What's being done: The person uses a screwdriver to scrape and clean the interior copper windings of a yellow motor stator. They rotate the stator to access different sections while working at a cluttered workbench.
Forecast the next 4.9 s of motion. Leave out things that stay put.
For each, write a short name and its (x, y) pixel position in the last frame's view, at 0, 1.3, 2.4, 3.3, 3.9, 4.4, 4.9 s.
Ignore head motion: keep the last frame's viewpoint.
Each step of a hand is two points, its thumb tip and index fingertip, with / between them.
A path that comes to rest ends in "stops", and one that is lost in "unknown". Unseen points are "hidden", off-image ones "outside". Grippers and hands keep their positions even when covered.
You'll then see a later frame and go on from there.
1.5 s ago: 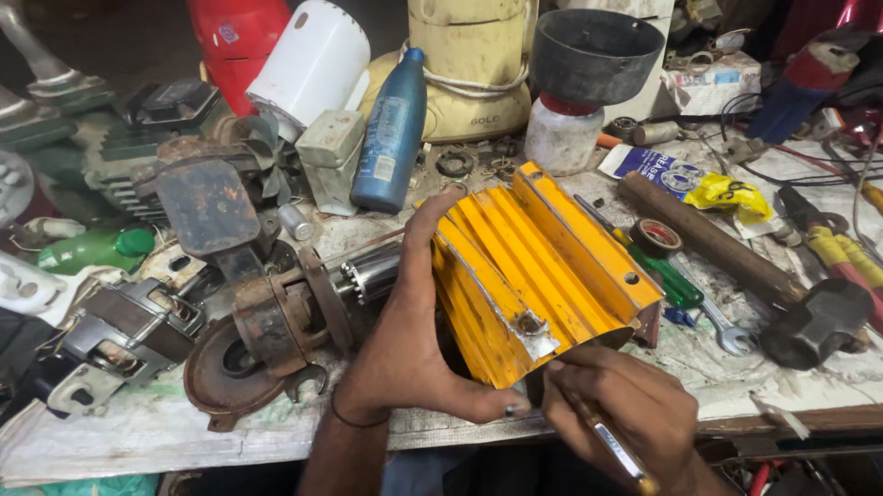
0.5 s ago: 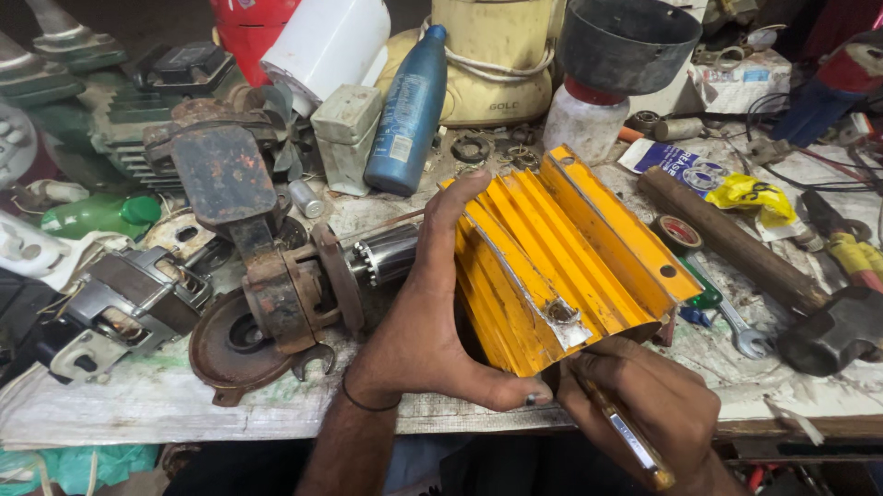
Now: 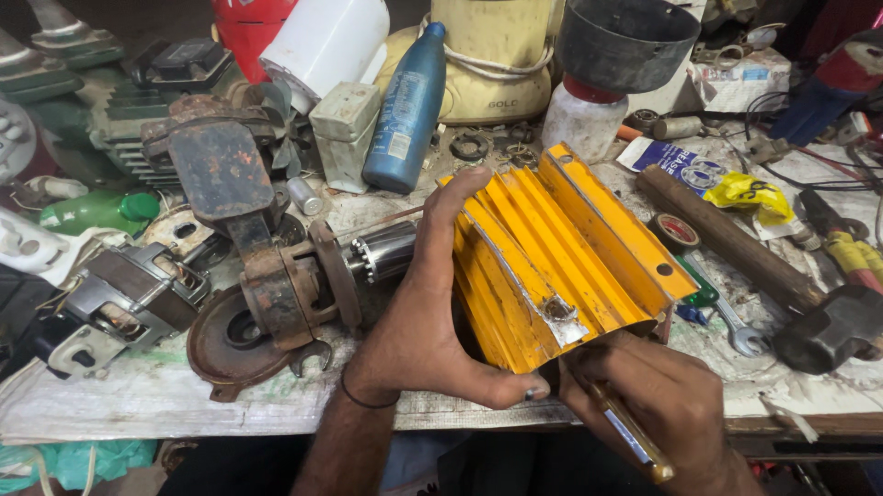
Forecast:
yellow finned motor stator: (563, 265) (562, 266) (561, 264) (560, 266) (525, 264) stops
amber-handled screwdriver: (608, 408) (607, 410) (604, 415) (597, 422) (612, 406) (602, 402) (590, 393)
left hand: (534, 383)/(466, 183) (535, 380)/(470, 183) (527, 380)/(466, 182) (522, 369)/(454, 168) (495, 305)/(443, 151) (503, 306)/(451, 159) (508, 302)/(445, 162)
right hand: (567, 373)/(587, 370) (578, 393)/(602, 389) (565, 382)/(582, 364) (565, 380)/(578, 366) (584, 379)/(607, 388) (572, 391)/(584, 375) (539, 355)/(553, 340)

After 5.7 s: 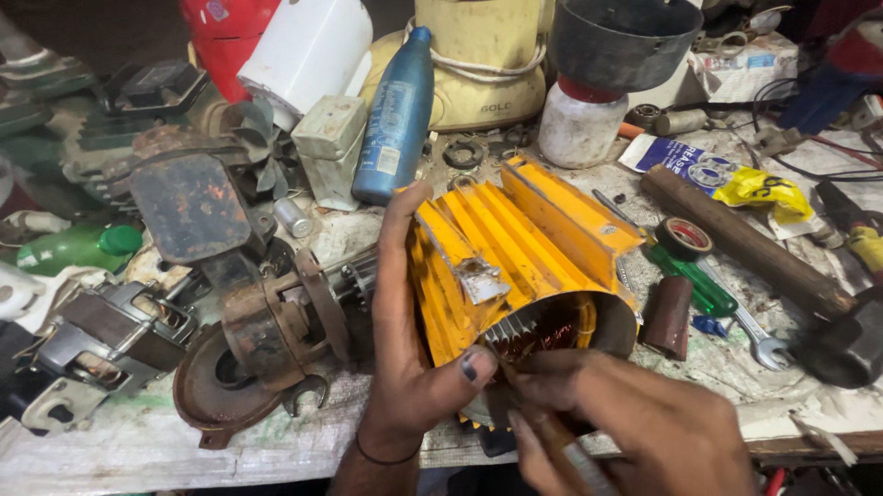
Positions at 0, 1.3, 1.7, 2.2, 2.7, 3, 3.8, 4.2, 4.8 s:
amber-handled screwdriver: (552, 433) (568, 413) (554, 424) (536, 428) (557, 411) (555, 410) (551, 384) (519, 394) (553, 392)
right hand: (525, 414)/(538, 393) (526, 397)/(539, 372) (508, 406)/(517, 387) (493, 400)/(510, 380) (502, 397)/(511, 378) (509, 393)/(520, 373) (541, 436)/(520, 414) (521, 420)/(520, 389) (541, 392)/(558, 368)

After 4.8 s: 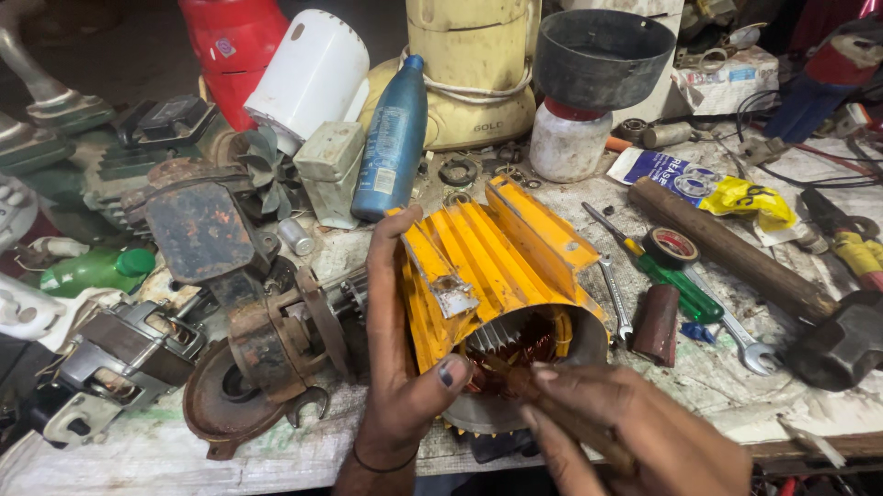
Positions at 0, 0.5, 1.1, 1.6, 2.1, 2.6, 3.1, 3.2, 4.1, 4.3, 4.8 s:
yellow finned motor stator: (502, 300) (501, 301) (500, 300) (496, 302) (498, 302) (498, 302) (495, 301) (500, 299) (523, 295) (524, 293) (535, 290)
amber-handled screwdriver: (545, 400) (546, 420) (556, 398) (517, 379) (481, 377) (482, 377) (533, 382) (600, 369) (630, 379) (613, 370) (616, 370)
left hand: (465, 352)/(407, 208) (453, 359)/(401, 212) (451, 357)/(399, 208) (434, 355)/(397, 208) (435, 347)/(399, 213) (437, 344)/(402, 211) (434, 345)/(398, 210) (445, 345)/(407, 208) (474, 335)/(427, 198) (480, 330)/(430, 201) (497, 324)/(433, 203)
right hand: (534, 400)/(549, 376) (538, 437)/(555, 422) (545, 407)/(556, 375) (519, 403)/(522, 361) (510, 422)/(496, 382) (495, 403)/(496, 382) (537, 417)/(531, 369) (616, 407)/(606, 358) (632, 373)/(640, 345) (594, 358)/(656, 336) (612, 370)/(680, 355)

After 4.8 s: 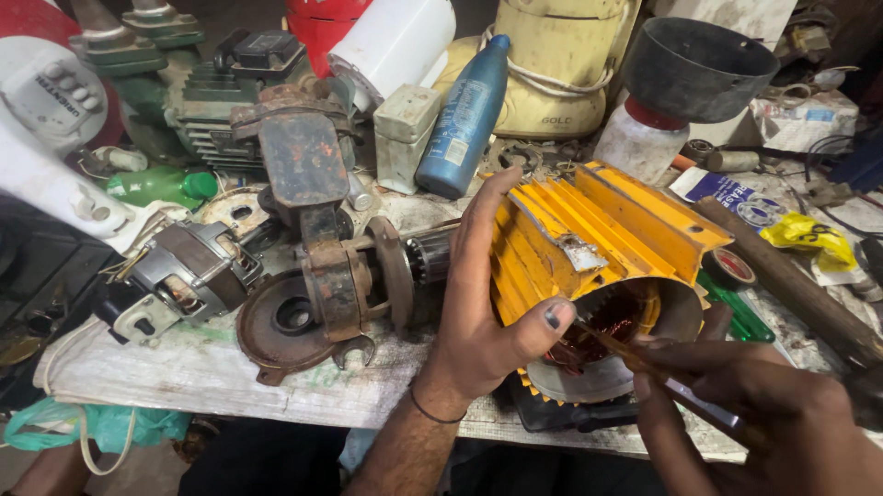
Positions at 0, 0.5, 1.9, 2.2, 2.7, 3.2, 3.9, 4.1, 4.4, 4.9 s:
yellow finned motor stator: (602, 281) (608, 284) (622, 279) (628, 280) (628, 280) (628, 281) (623, 282) (622, 285) (618, 285) (610, 283)
amber-handled screwdriver: (660, 375) (662, 388) (630, 363) hidden hidden hidden hidden hidden hidden (617, 359)
left hand: (563, 305)/(507, 181) (573, 319)/(513, 177) (595, 337)/(525, 206) (599, 340)/(532, 206) (601, 339)/(531, 206) (597, 341)/(531, 204) (600, 338)/(533, 207) (595, 340)/(534, 199) (601, 342)/(528, 208) (592, 325)/(524, 188)
right hand: (652, 374)/(735, 369) (649, 382)/(715, 399) (624, 440)/(721, 468) (646, 442)/(737, 461) (670, 453)/(756, 464) (661, 450)/(760, 462) (764, 436)/(761, 485) (770, 420)/(743, 471) (789, 419)/(753, 472) (758, 454)/(729, 482)

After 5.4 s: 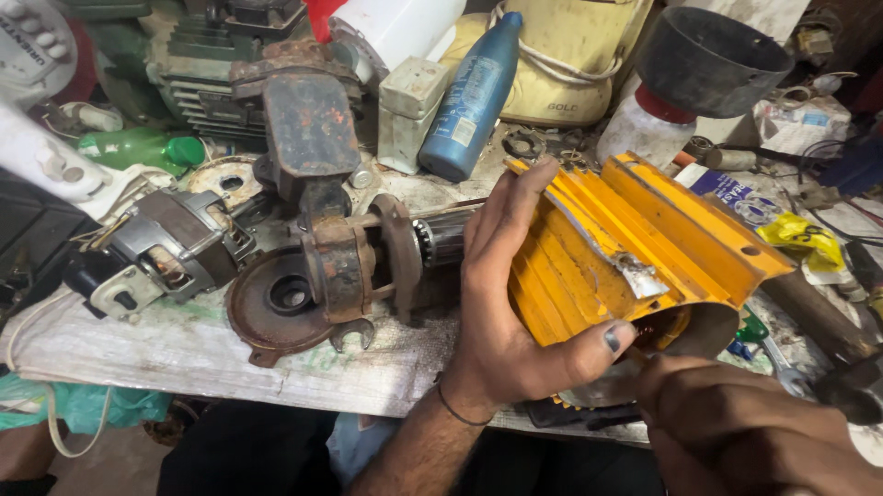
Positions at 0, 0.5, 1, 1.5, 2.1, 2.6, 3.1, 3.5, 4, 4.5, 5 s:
yellow finned motor stator: (632, 276) (634, 274) (638, 276) (643, 279) (640, 279) (659, 284) (655, 281) (644, 274) (659, 270) (661, 274) (653, 277)
amber-handled screwdriver: hidden hidden hidden hidden (696, 363) hidden hidden hidden hidden hidden (792, 415)
left hand: (605, 336)/(540, 191) (611, 335)/(546, 194) (616, 334)/(550, 194) (621, 349)/(551, 202) (617, 351)/(542, 202) (631, 366)/(561, 205) (632, 358)/(560, 203) (621, 343)/(551, 192) (638, 343)/(556, 188) (647, 350)/(564, 165) (673, 284)/(623, 142)
right hand: (630, 417)/(741, 464) (663, 440)/(735, 467) (757, 461)/(739, 479) (781, 457)/(742, 482) (645, 453)/(733, 493) (704, 489)/(737, 493) (777, 472)/outside (722, 487)/(713, 493) (773, 431)/(753, 469) (751, 483)/(772, 473) outside

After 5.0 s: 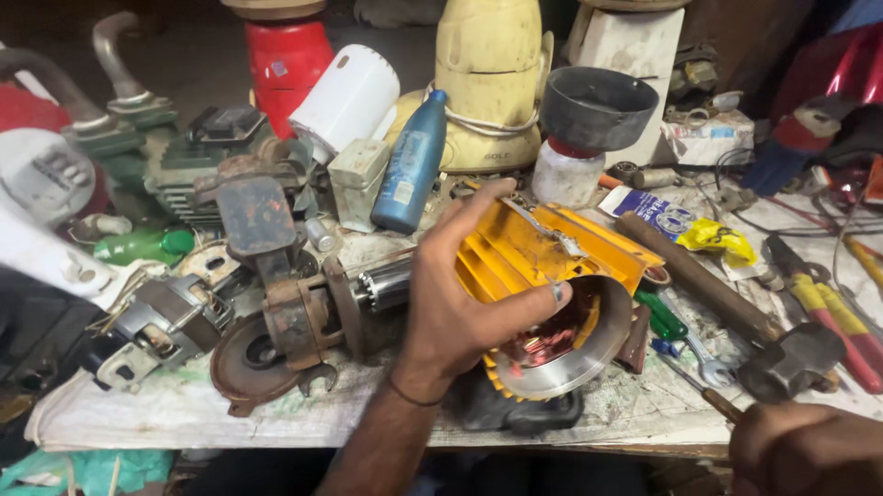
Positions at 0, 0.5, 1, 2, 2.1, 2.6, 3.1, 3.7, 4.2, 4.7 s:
yellow finned motor stator: (555, 292) (568, 311) (550, 321) (542, 317) (543, 319) (554, 316) (558, 314) (560, 316) (562, 318) (567, 322)
amber-handled screwdriver: (717, 400) (609, 365) hidden hidden hidden hidden hidden hidden hidden hidden
left hand: (562, 296)/(517, 185) (634, 316)/(581, 221) (593, 317)/(561, 227) (560, 317)/(552, 219) (559, 320)/(553, 217) (571, 324)/(557, 218) (580, 324)/(563, 217) (585, 332)/(561, 222) (584, 336)/(561, 225) (599, 347)/(576, 227)
right hand: outside (783, 444)/(743, 468) (698, 412)/(658, 446) (682, 384)/(641, 438) (670, 398)/(632, 446) (723, 406)/(680, 453) (728, 397)/(684, 445) (731, 410)/(688, 452) (720, 390)/(687, 439) (717, 405)/(690, 457)

